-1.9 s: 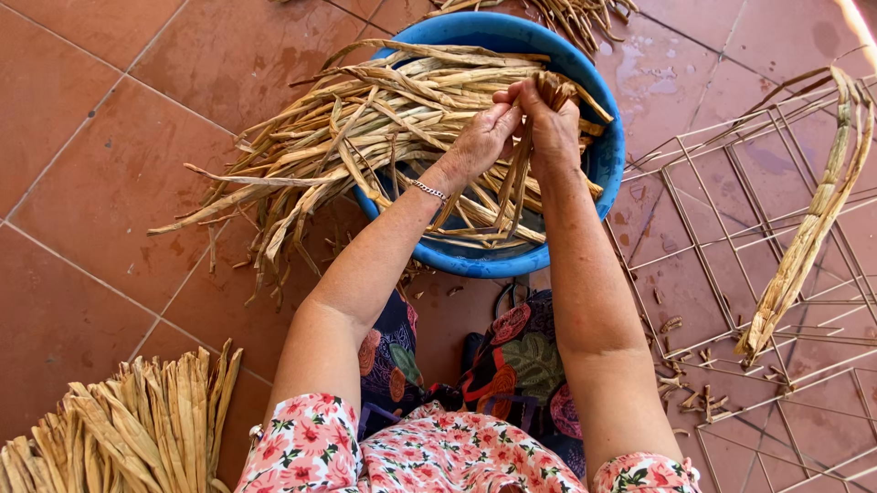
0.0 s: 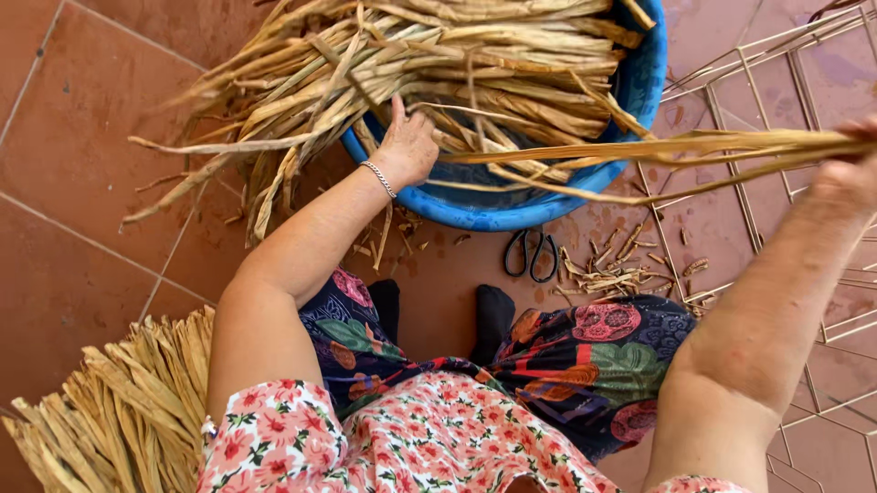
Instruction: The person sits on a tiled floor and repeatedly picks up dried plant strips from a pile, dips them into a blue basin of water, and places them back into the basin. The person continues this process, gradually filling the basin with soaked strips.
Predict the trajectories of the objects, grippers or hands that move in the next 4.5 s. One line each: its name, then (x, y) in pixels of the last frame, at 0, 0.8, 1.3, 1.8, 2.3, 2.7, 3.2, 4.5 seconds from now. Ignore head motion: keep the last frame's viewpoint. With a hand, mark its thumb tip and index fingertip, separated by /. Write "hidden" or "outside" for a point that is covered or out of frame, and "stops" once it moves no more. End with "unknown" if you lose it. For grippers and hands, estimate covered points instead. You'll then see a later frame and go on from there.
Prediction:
thick bunch of dried plant strips: (685, 151) (588, 140) (610, 142) (597, 101) (593, 98) (668, 112) (671, 136) (593, 106)
left hand: (426, 159)/(428, 150) (451, 186)/(450, 183) (538, 85)/(543, 78) (588, 59)/(594, 59) (626, 29)/(606, 37) (601, 161)/(588, 159) (468, 158)/(467, 158) (514, 114)/(527, 102)
right hand: outside (647, 53)/(640, 57) (654, 52)/(661, 58) outside outside outside/(853, 49) outside outside

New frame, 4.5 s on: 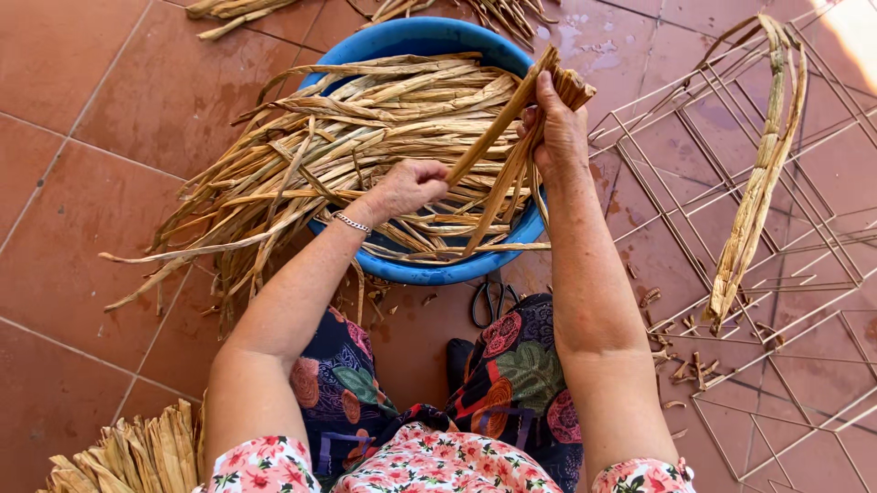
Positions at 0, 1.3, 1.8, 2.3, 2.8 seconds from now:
thick bunch of dried plant strips: (510, 171) (522, 169) (570, 195) (609, 204) (631, 158)
left hand: (446, 185)/(457, 175) (486, 197)/(479, 196) (469, 227)/(459, 225) (424, 205)/(415, 209) (384, 126)/(384, 130)
right hand: (543, 76)/(537, 81) (617, 79)/(608, 89) (754, 135)/(745, 140) (835, 167)/(825, 173) (768, 115)/(763, 126)

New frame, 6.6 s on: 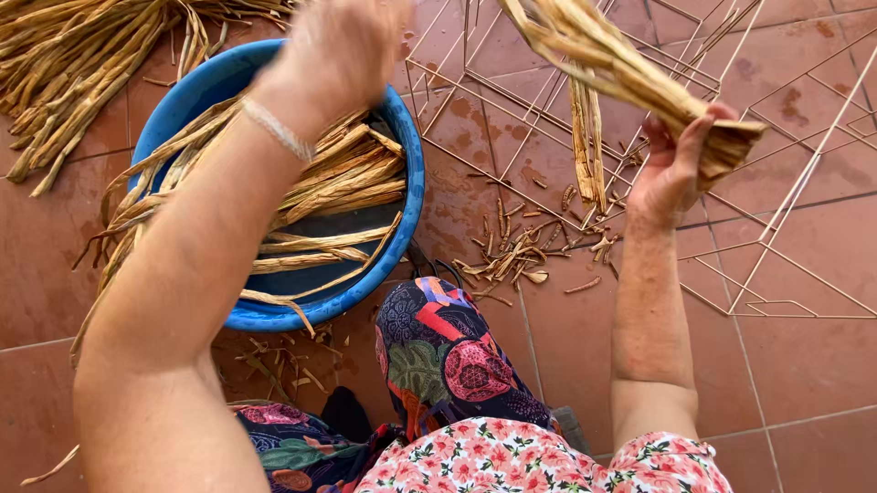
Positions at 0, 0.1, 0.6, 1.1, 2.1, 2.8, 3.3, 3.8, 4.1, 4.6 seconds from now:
thick bunch of dried plant strips: (603, 58) (605, 81) (594, 97) (577, 118) hidden hidden hidden outside stops
thin bunch of dried plant strips: hidden hidden hidden hidden hidden hidden (341, 219) (286, 137) (260, 125) (365, 117)
left hand: (393, 73)/(387, 74) (388, 141)/(389, 138) (344, 265)/(343, 252) (317, 275)/(315, 262) (305, 285)/(303, 271) (310, 267)/(308, 257) (301, 240)/(298, 229) (291, 151)/(284, 139) (261, 133)/(275, 139) (345, 145)/(342, 151)
right hand: (696, 122)/(713, 106) (664, 145)/(692, 129) (633, 135)/(664, 116) (642, 173)/(671, 147) unknown

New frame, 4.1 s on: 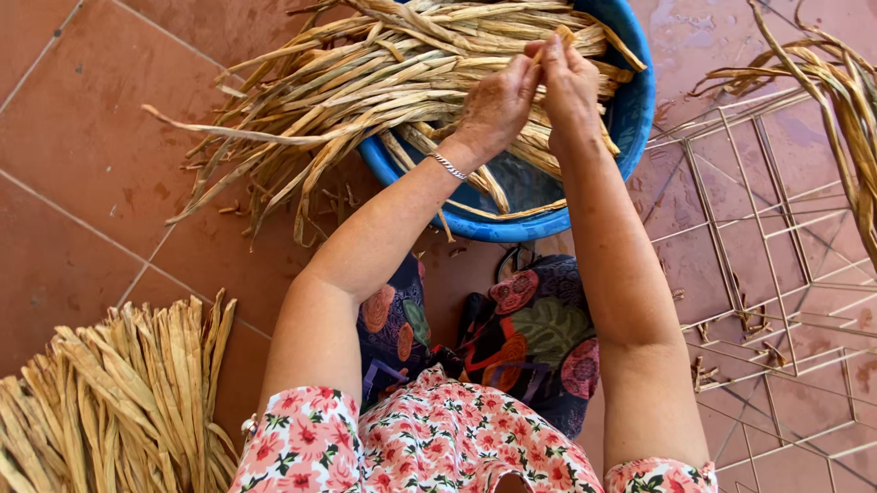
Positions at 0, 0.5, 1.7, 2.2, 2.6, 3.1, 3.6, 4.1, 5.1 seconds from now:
thin bunch of dried plant strips: (537, 58) (607, 126) (582, 215) (563, 162) (529, 147) (582, 144) (547, 150) (516, 189) (591, 188)
left hand: (540, 68)/(534, 78) (584, 137)/(572, 137) (513, 211)/(503, 209) (399, 142)/(402, 133) (463, 189)/(466, 190) (547, 133)/(555, 118) (579, 95)/(580, 105) (582, 117)/(571, 138) (500, 191)/(483, 195)
right hand: (559, 43)/(536, 50) (696, 56)/(688, 79) (831, 207)/(819, 208) (729, 151)/(724, 150) (641, 105)/(634, 106) (648, 97)/(639, 93) (606, 70)/(575, 68) (646, 55)/(621, 69) (839, 186)/(805, 179)

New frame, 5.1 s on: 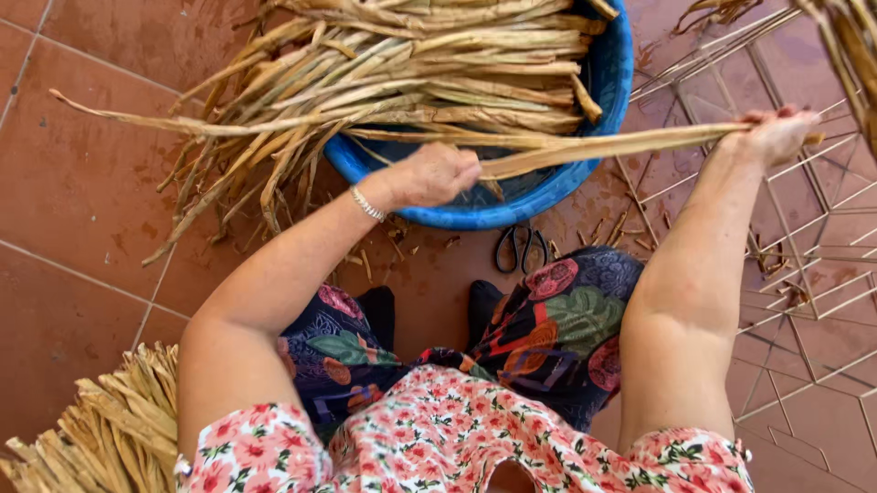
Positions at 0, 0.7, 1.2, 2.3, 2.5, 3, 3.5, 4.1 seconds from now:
thin bunch of dried plant strips: (575, 148) (571, 119) (512, 158) (499, 178) (519, 130) (513, 94) (503, 83) (521, 40)
left hand: (479, 169)/(464, 175) (377, 146)/(370, 131) (373, 167)/(381, 152) (470, 107)/(463, 108) (468, 99)/(461, 102) (505, 41)/(503, 34) (494, 38)/(501, 53) (517, 38)/(513, 53)
right hand: (844, 98)/(807, 97) (716, 62)/(701, 70) (460, 169)/(447, 157) (515, 112)/(511, 120) (575, 60)/(557, 64) (515, 8)/(523, 3) (501, 12)/(478, 16) outside

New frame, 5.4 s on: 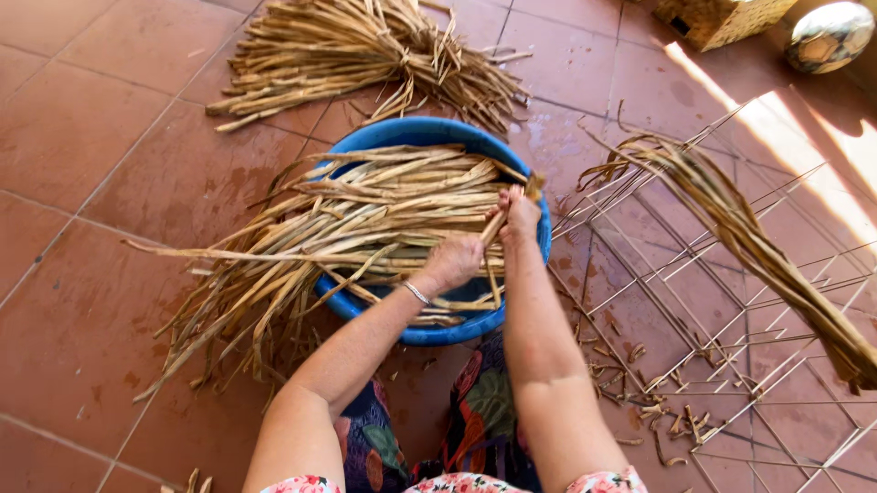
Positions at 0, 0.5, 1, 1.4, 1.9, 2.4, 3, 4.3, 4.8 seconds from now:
thin bunch of dried plant strips: (491, 230) (436, 235) (501, 276) (498, 267) (499, 264) (496, 259) (492, 256) (457, 246) (457, 240)
left hand: (478, 248)/(472, 250) (441, 241)/(436, 242) (412, 233)/(414, 223) (412, 222)/(406, 217) (408, 220)/(408, 213) (423, 224)/(420, 234) (422, 217)/(420, 209) (425, 207)/(420, 209) (416, 208)/(419, 199)
right hand: (513, 178)/(502, 186) (456, 223)/(440, 209) (457, 240)/(460, 248) (455, 241)/(458, 248) (452, 233)/(453, 234) (455, 223)/(459, 222) (450, 223)/(452, 217) (427, 209)/(431, 207) (472, 179)/(454, 187)

